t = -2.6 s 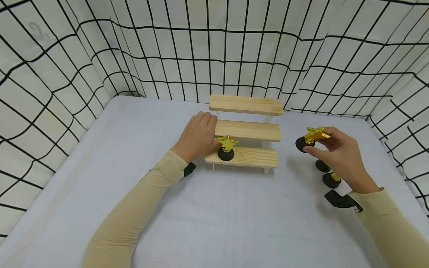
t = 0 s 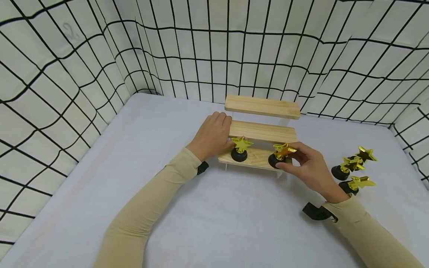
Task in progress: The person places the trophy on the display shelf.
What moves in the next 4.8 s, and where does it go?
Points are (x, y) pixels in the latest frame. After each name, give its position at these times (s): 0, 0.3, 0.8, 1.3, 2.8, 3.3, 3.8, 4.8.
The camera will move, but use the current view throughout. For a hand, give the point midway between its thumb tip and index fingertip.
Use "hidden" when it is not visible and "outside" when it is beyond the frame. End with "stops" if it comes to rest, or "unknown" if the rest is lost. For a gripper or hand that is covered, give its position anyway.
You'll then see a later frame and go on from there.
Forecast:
right hand: (271, 158) (270, 159) (269, 159) (271, 158) (341, 136) (361, 129) (371, 132) (362, 154)

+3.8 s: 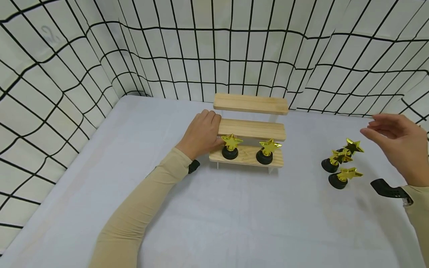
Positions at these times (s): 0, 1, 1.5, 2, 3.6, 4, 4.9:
right hand: (357, 125) (350, 147) (342, 150) (342, 151) unknown

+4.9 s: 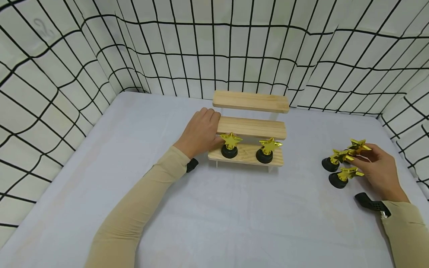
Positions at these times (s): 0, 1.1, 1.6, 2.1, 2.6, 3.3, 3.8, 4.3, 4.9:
gold star trophy with black base: (356, 149) (362, 148) (374, 140) (369, 133) (350, 126) (318, 120) (299, 116) (282, 112) (266, 110)
right hand: (340, 152) (346, 149) (359, 142) (355, 135) (336, 129) (307, 124) (289, 120) (273, 116) (257, 113)

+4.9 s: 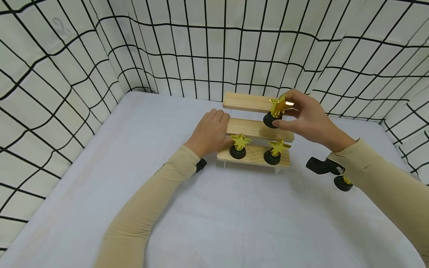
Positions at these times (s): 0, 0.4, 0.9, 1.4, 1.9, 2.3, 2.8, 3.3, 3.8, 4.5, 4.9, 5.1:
gold star trophy with black base: (276, 112) (265, 112) (254, 113) (245, 117) (242, 120) stops
right hand: (267, 115) (256, 115) (244, 117) (237, 119) (234, 121) (232, 122) (231, 123) (234, 120) (240, 116) (269, 108) (297, 108) (310, 112)

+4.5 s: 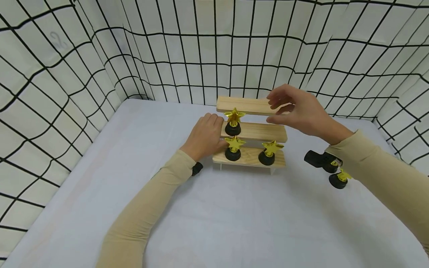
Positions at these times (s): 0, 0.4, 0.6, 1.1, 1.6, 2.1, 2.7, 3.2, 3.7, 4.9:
right hand: (259, 110) (286, 109) (299, 112) (324, 126) (339, 143) (346, 154) (343, 168) (335, 173) (331, 176) (331, 177)

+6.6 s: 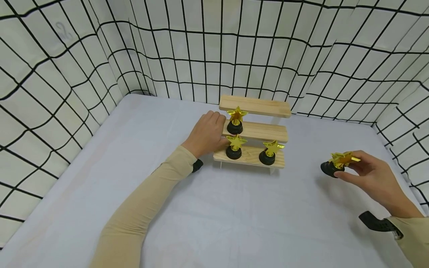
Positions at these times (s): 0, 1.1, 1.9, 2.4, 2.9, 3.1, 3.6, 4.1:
gold star trophy with black base: (338, 164) (321, 138) (303, 129) (290, 126) (282, 125) (280, 125) (277, 124) (276, 124)
right hand: (328, 167) (310, 142) (292, 132) (281, 129) (272, 128) (271, 127) stops

